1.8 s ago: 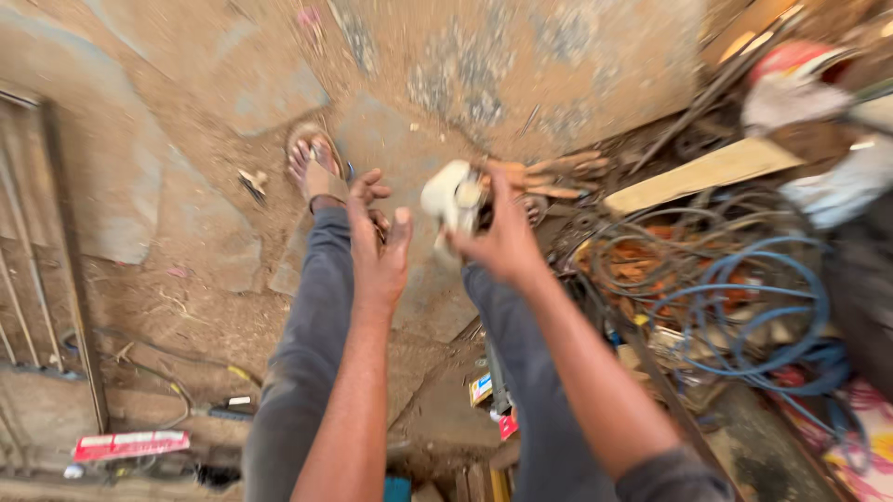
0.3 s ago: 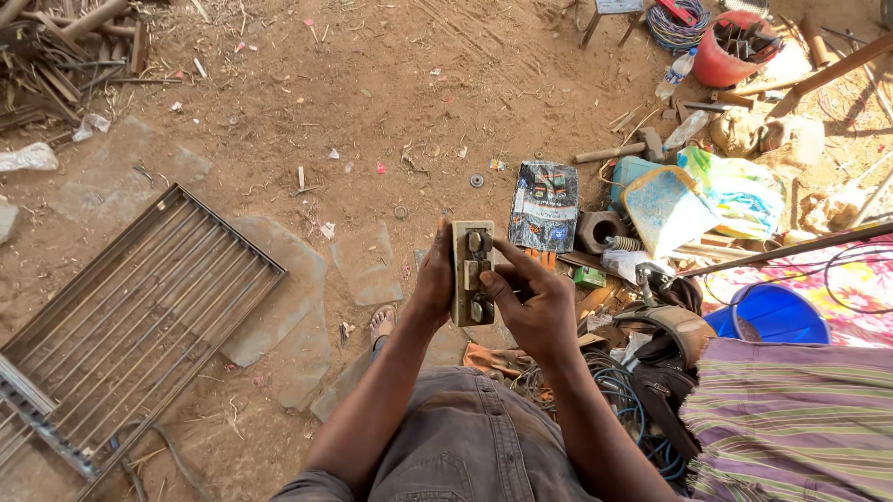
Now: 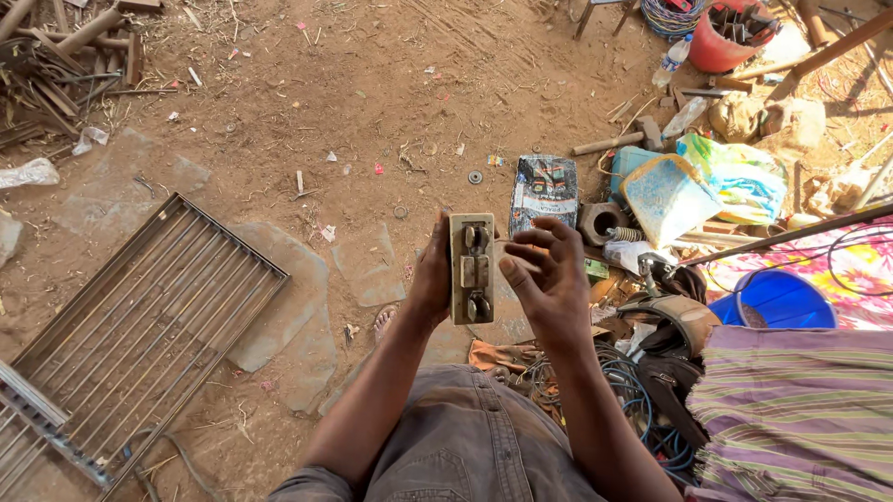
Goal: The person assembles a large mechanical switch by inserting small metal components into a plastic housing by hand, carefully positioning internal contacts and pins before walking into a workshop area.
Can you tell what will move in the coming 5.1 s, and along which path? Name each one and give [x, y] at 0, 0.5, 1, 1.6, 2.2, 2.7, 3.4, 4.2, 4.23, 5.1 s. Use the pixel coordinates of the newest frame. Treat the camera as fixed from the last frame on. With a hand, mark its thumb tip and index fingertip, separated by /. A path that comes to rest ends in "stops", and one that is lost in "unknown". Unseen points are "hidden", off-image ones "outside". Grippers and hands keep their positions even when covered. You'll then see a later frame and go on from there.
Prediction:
cream switch housing with metal contacts: [472, 269] [482, 269] [498, 269] [488, 275] [482, 278] [481, 278] [480, 282] [469, 276] [468, 275] [459, 329]
thin copper wire: hidden hidden [447, 224] [475, 254] [473, 253] [476, 255] [475, 258] [471, 255] [471, 254] hidden
left hand: [439, 217]/[485, 229] [453, 218]/[484, 215] [428, 233]/[430, 228] [468, 254]/[463, 253] [466, 254]/[464, 245] [467, 261]/[462, 252] [462, 263]/[460, 254] [462, 263]/[457, 254] [461, 263]/[456, 255] [424, 314]/[435, 304]
right hand: [504, 263]/[531, 220] [496, 259]/[494, 216] [531, 243]/[493, 242] [500, 269]/[498, 227] [485, 267]/[497, 233] [499, 257]/[494, 254] [491, 259]/[485, 253] [488, 267]/[481, 252] [488, 268]/[480, 252] [455, 305]/[453, 304]

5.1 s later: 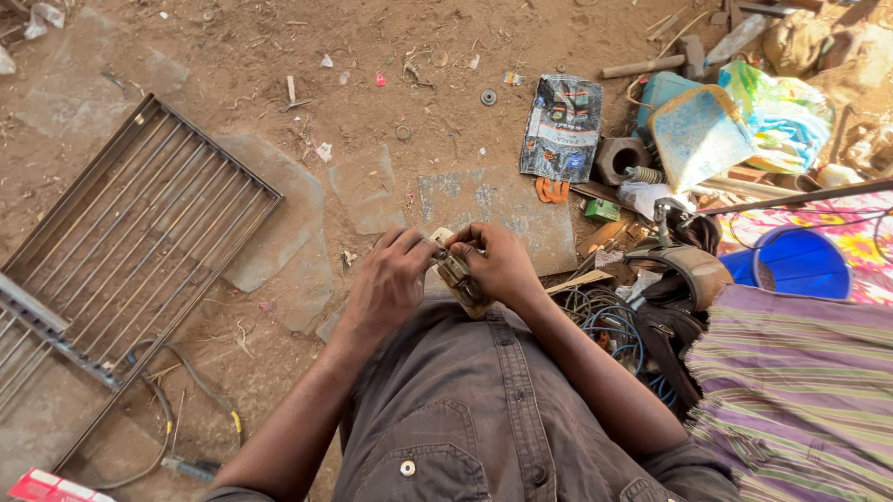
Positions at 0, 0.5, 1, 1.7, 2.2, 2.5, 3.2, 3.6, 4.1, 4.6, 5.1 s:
cream switch housing with metal contacts: [459, 273] [442, 284] [439, 287] [449, 294] [441, 293] [443, 290] [434, 286] stops
left hand: [421, 256]/[433, 247] [400, 265]/[409, 259] [406, 262]/[407, 258] [422, 276]/[419, 266] [413, 278]/[408, 273] [409, 260]/[406, 253] [418, 261]/[418, 252] [414, 259]/[411, 253] [419, 265]/[417, 256] stops
right hand: [456, 247]/[453, 246] [431, 258]/[434, 253] [430, 264]/[412, 247] [428, 270]/[407, 265] [420, 267]/[418, 270] [420, 256]/[417, 258] [434, 262]/[435, 260] [438, 267]/[442, 264] [441, 265]/[439, 264] [445, 270]/[454, 273] [448, 300]/[458, 289]

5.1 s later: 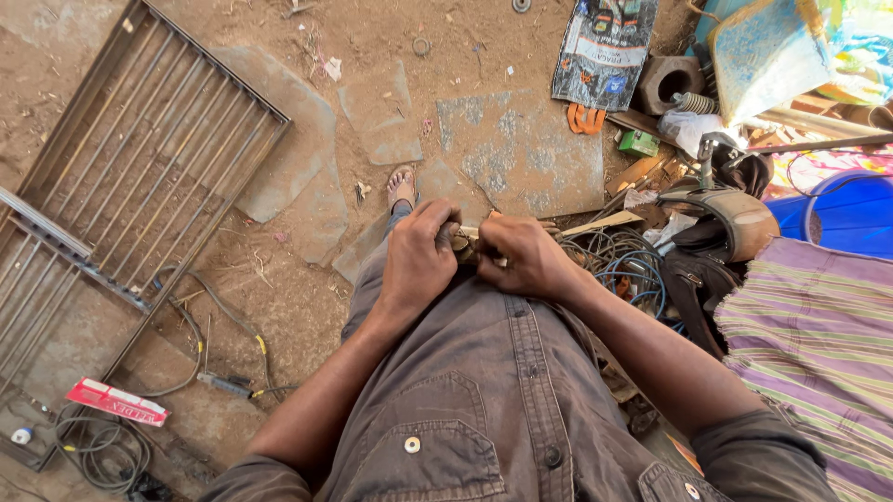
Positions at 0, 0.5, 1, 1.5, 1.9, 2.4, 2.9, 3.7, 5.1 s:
cream switch housing with metal contacts: [467, 244] [469, 246] [464, 245] [458, 241] [468, 234] [495, 253] [502, 280] [516, 291] [512, 286]
left hand: [451, 221]/[455, 212] [448, 219]/[447, 212] [449, 216]/[448, 213] [448, 214]/[449, 205] [463, 196]/[463, 191] [485, 186]/[483, 186] [522, 195]/[515, 195] [547, 208]/[542, 195] [540, 197]/[542, 206]
right hand: [483, 261]/[494, 249] [485, 263]/[479, 251] [469, 252]/[462, 221] [461, 247]/[463, 212] [481, 223]/[480, 195] [494, 213]/[490, 205] [520, 221]/[524, 212] [542, 239]/[528, 226] [533, 249]/[529, 232]

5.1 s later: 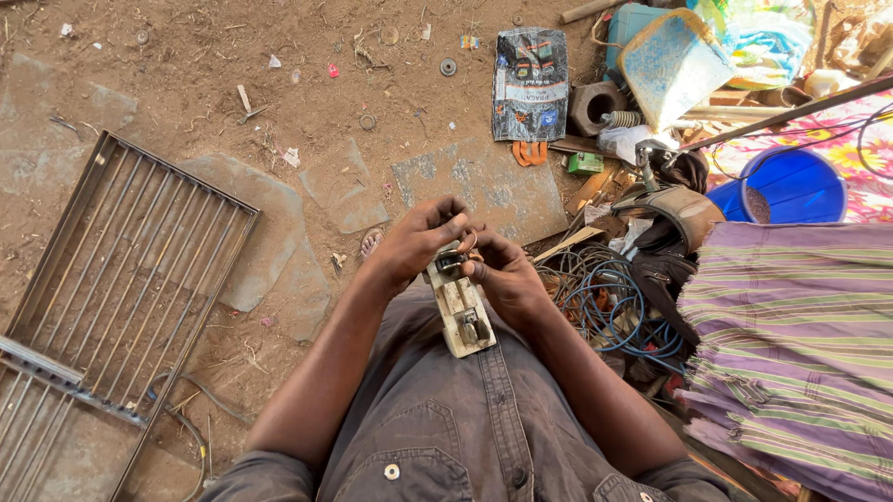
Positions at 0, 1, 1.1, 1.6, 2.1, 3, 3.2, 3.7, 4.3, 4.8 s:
cream switch housing with metal contacts: [459, 303] [454, 292] [454, 291] [457, 289] [454, 291] [480, 218] [487, 208] [492, 210] [494, 214] [504, 208]
thin copper wire: [472, 241] [481, 240] [481, 239] [482, 236] [481, 239] [499, 204] [511, 185] hidden hidden hidden
left hand: [466, 217]/[471, 225] [448, 239]/[461, 234] [445, 239]/[463, 235] [457, 235]/[462, 229] [455, 238]/[462, 230] [464, 161]/[472, 145] [480, 146]/[485, 131] [483, 153]/[501, 130] [491, 152]/[497, 134] [498, 170]/[490, 162]
right hand: [469, 264]/[463, 251] [470, 266]/[473, 249] [474, 266]/[476, 250] [479, 250]/[476, 243] [480, 250]/[474, 248] [488, 198]/[495, 168] [501, 181]/[506, 155] [512, 173]/[514, 152] [524, 172]/[490, 163] [520, 187]/[517, 159]

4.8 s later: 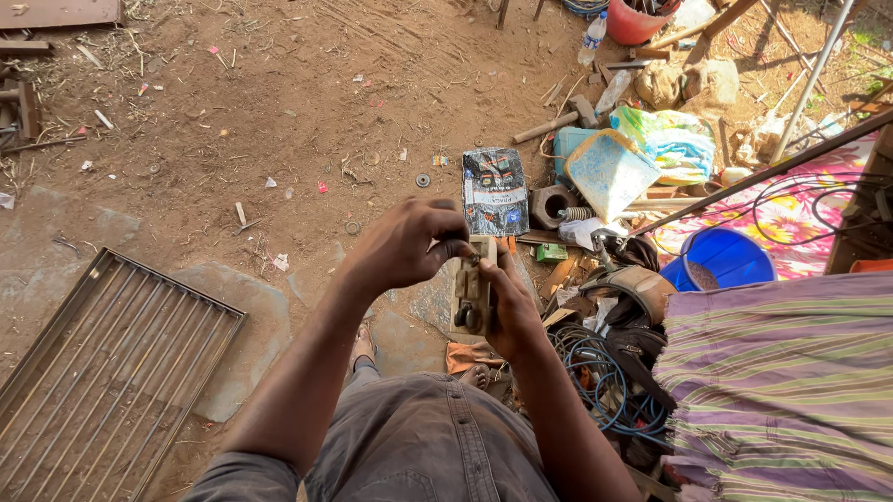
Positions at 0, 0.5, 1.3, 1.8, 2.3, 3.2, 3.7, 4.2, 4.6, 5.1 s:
cream switch housing with metal contacts: [474, 286] [484, 276] [489, 262] [489, 240] [499, 246] [479, 265] [469, 253] [459, 246] [462, 232] [467, 236]
left hand: [464, 253]/[458, 247] [469, 288]/[471, 273] [468, 287]/[465, 282] [463, 295]/[465, 286] [467, 280]/[471, 270] [456, 280]/[449, 279] [458, 257]/[443, 246] [446, 248]/[428, 250] [447, 276]/[440, 278] [447, 263]/[447, 251]
right hand: [485, 266]/[482, 244] [506, 253]/[485, 249] [493, 239]/[492, 227] [496, 223]/[498, 214] [523, 224]/[490, 219] [472, 273]/[461, 249] [480, 234]/[471, 224] [471, 221]/[464, 232] [485, 212]/[468, 222] [493, 216]/[460, 232]

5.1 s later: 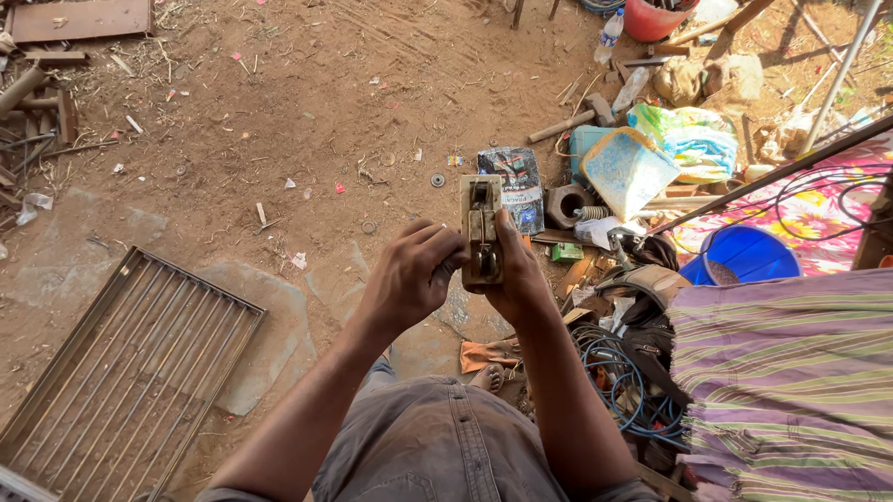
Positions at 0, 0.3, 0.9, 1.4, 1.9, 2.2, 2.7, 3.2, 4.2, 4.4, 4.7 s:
cream switch housing with metal contacts: [481, 233] [471, 245] [472, 243] [466, 263] [470, 273] [474, 247] [487, 239] [500, 236] [502, 238] [504, 232] [506, 223]
thin copper wire: [483, 227] [470, 241] [471, 239] [471, 240] [472, 242] [473, 243] [480, 236] [499, 235] [502, 237] [505, 230] [506, 222]
left hand: [461, 259]/[461, 247] [456, 274]/[464, 257] [453, 264]/[459, 252] [462, 274]/[469, 267] [468, 274]/[470, 232] [487, 265]/[440, 182] [477, 253]/[466, 206] [476, 261]/[479, 254] [475, 268]/[488, 253] [489, 301]/[483, 251] [496, 298]/[485, 234]
right hand: [507, 214]/[474, 230] [494, 223]/[470, 236] [488, 243]/[478, 212] [484, 246]/[462, 229] [482, 234]/[455, 245] [496, 239]/[488, 209] [499, 244]/[506, 205] [518, 239]/[517, 201] [522, 240]/[510, 208] [522, 236]/[511, 206] [524, 233]/[531, 198]

